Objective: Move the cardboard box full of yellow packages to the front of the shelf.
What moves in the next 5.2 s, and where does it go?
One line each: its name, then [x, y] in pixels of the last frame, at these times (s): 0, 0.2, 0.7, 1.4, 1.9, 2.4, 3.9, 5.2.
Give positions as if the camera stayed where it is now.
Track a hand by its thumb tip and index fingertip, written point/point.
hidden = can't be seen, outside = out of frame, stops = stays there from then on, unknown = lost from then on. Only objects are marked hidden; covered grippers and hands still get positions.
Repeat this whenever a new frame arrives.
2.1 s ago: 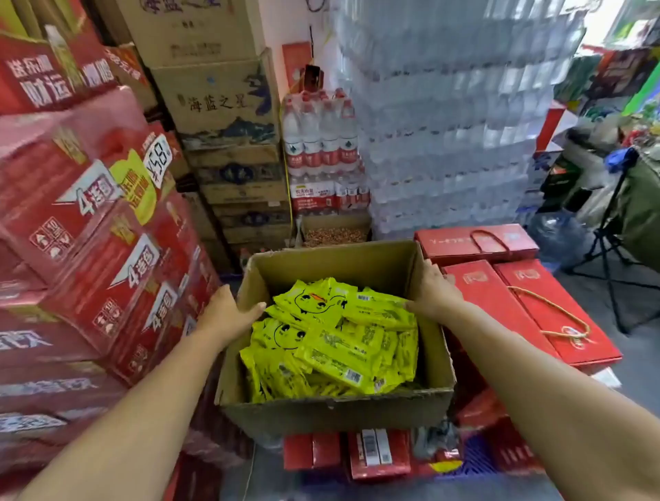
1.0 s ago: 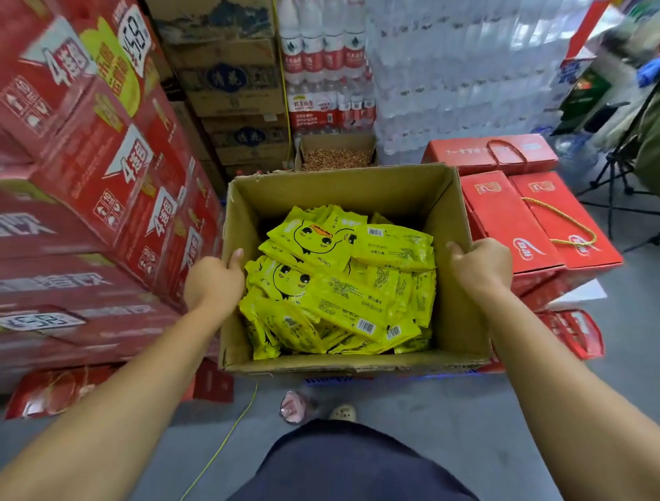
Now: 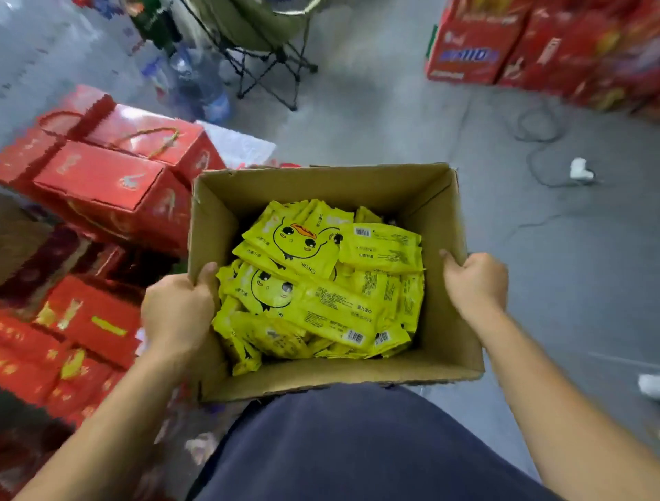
open cardboard box: [332, 279] [408, 269] [491, 316] outside outside outside hidden hidden
left hand: [209, 262]/[200, 303] [320, 207]/[297, 235] [491, 214]/[459, 216] outside/[612, 396] outside outside unknown
right hand: [446, 252]/[462, 283] [529, 292]/[528, 328] [561, 443]/[530, 449] outside outside outside unknown

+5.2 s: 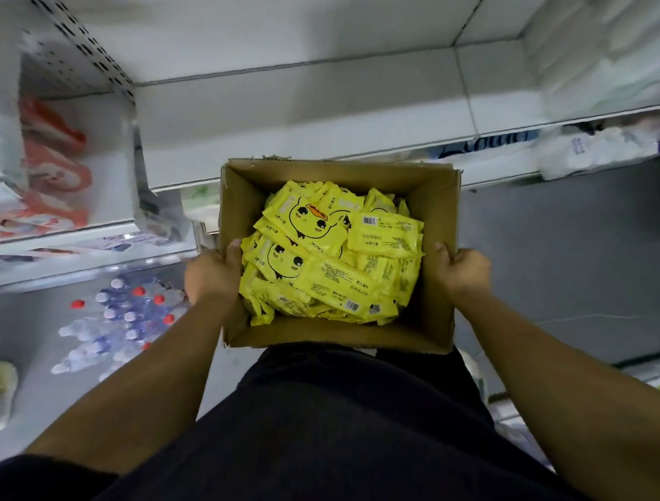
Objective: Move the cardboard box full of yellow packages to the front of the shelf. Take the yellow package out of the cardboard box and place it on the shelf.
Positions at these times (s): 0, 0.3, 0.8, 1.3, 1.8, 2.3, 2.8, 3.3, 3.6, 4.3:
open cardboard box: [338, 255] [367, 239] [377, 231] [371, 226] [382, 234] [378, 230] stops
yellow duck wipes package: [335, 286] [335, 286] [335, 286] [335, 286] [362, 240] [358, 236] [334, 235] [294, 243] [303, 239] [391, 234]
yellow duck wipes package: hidden hidden hidden hidden hidden hidden hidden [346, 269] [371, 254] [437, 194]
left hand: [232, 240]/[225, 272] [273, 237]/[266, 266] [312, 236]/[313, 258] [310, 232]/[307, 248] [334, 262]/[328, 264] [335, 255]/[331, 258] [342, 258]/[339, 258] [317, 268]/[318, 275] [330, 264]/[331, 277] [409, 207]/[409, 209]
right hand: [441, 244]/[454, 273] [443, 221]/[459, 240] [434, 206]/[445, 219] [422, 208]/[431, 212] [385, 244]/[387, 235] [368, 244]/[372, 232] [360, 237]/[354, 236] [340, 259]/[350, 260] [376, 236]/[387, 244] [466, 184]/[457, 187]

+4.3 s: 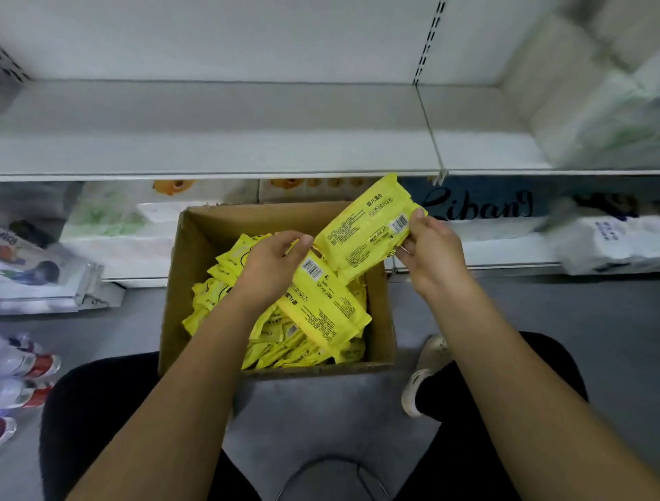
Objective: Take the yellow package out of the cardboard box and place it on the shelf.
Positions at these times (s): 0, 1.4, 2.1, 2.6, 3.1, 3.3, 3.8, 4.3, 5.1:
yellow duck wipes package: [322, 302] [406, 173] [437, 142] [473, 102] [511, 102] [510, 104] [508, 104] [457, 111] [459, 98]
yellow duck wipes package: [368, 227] [437, 137] [460, 91] [484, 47] [488, 66] [482, 70] [505, 52] stops
left hand: [311, 235]/[317, 241] [418, 186]/[396, 147] [424, 111]/[422, 114] [453, 76]/[449, 89] [459, 73]/[460, 79] [454, 71]/[450, 78] [473, 71]/[468, 82] [442, 91]/[442, 107] [406, 98]/[409, 108]
right hand: [413, 214]/[399, 217] [478, 121]/[475, 132] [459, 96]/[453, 104] [461, 120]/[465, 116] [516, 103]/[524, 106] [518, 105]/[524, 111] [516, 101]/[519, 108] [483, 91]/[450, 100] [475, 107]/[472, 114]

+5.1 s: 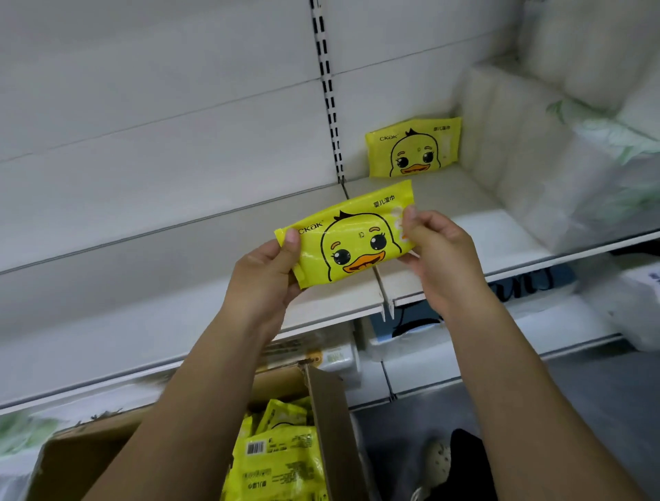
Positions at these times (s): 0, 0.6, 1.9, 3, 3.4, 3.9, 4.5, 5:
yellow duck wipes package: [349, 236] [418, 161] stops
yellow duck wipes package: hidden hidden hidden [261, 487] [254, 464] [154, 479] outside outside
left hand: [296, 232]/[311, 237] [375, 148]/[384, 162] [392, 181]/[364, 171] outside outside outside outside outside
right hand: [403, 212]/[401, 225] [436, 216]/[462, 205] [431, 218]/[458, 206] outside/[250, 482] outside/[265, 424] outside/[178, 440] outside/[207, 454] outside

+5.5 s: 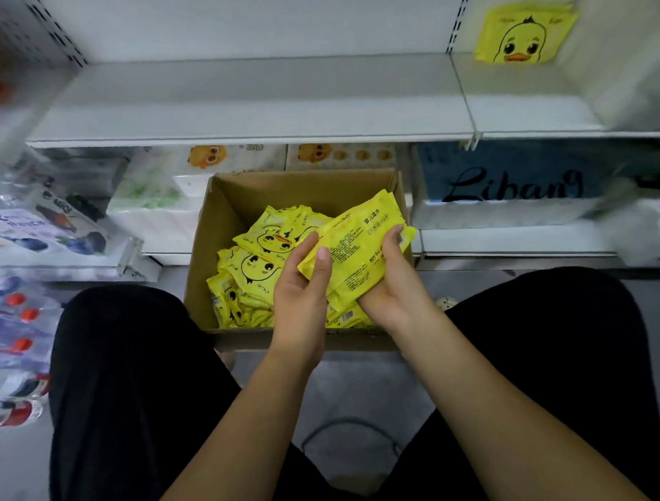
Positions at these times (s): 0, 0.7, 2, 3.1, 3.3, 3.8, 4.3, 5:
yellow duck wipes package: [356, 253] [342, 275] [317, 263] [383, 149] [351, 168] [361, 190] [389, 188] [399, 201]
yellow duck wipes package: [369, 229] [332, 235] [312, 224] [336, 214] [334, 214] [332, 250] [341, 238] [379, 253]
left hand: [331, 251]/[325, 235] [310, 240]/[308, 235] [245, 217]/[278, 235] [310, 177]/[327, 200] [311, 168]/[330, 192] [318, 199]/[334, 229] [357, 194]/[352, 221] [381, 210]/[367, 204]
right hand: [395, 226]/[346, 228] [383, 215]/[372, 221] [356, 237]/[352, 239] [391, 174]/[401, 174] [343, 215]/[342, 210] [377, 185]/[374, 193] [377, 207]/[377, 181] [399, 211]/[396, 185]

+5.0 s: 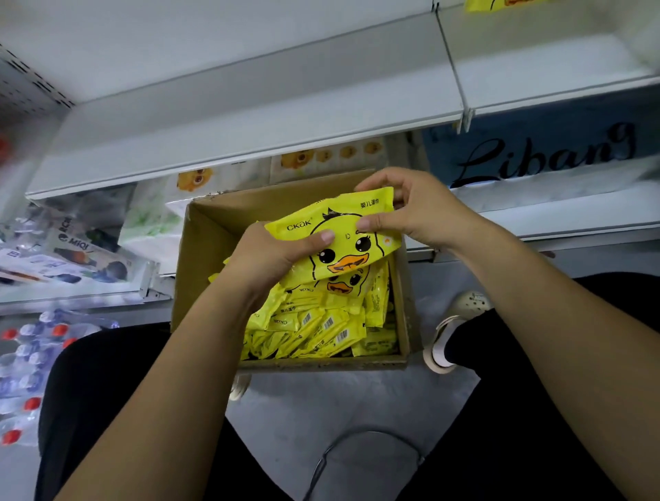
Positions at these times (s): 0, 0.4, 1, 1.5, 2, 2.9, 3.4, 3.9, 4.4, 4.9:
yellow duck wipes package: [335, 236] [311, 156] [414, 17] outside outside outside stops
yellow duck wipes package: [340, 284] [359, 189] [541, 60] [581, 60] [578, 63] [456, 128] [403, 140] [408, 115] [441, 80] [494, 20]
left hand: [333, 237]/[326, 226] [302, 164]/[307, 166] [399, 11]/[400, 16] outside outside [401, 100]/[417, 113] [343, 126]/[356, 121] [357, 149]/[366, 150] [401, 82]/[395, 98] [472, 31]/[466, 14]
right hand: [361, 231]/[360, 197] [379, 180]/[386, 161] [589, 18]/[606, 19] [653, 8]/outside [646, 8]/outside [520, 83]/[492, 106] [475, 90]/[441, 113] [472, 105]/[463, 102] [514, 70]/[503, 66] [557, 33]/[578, 29]

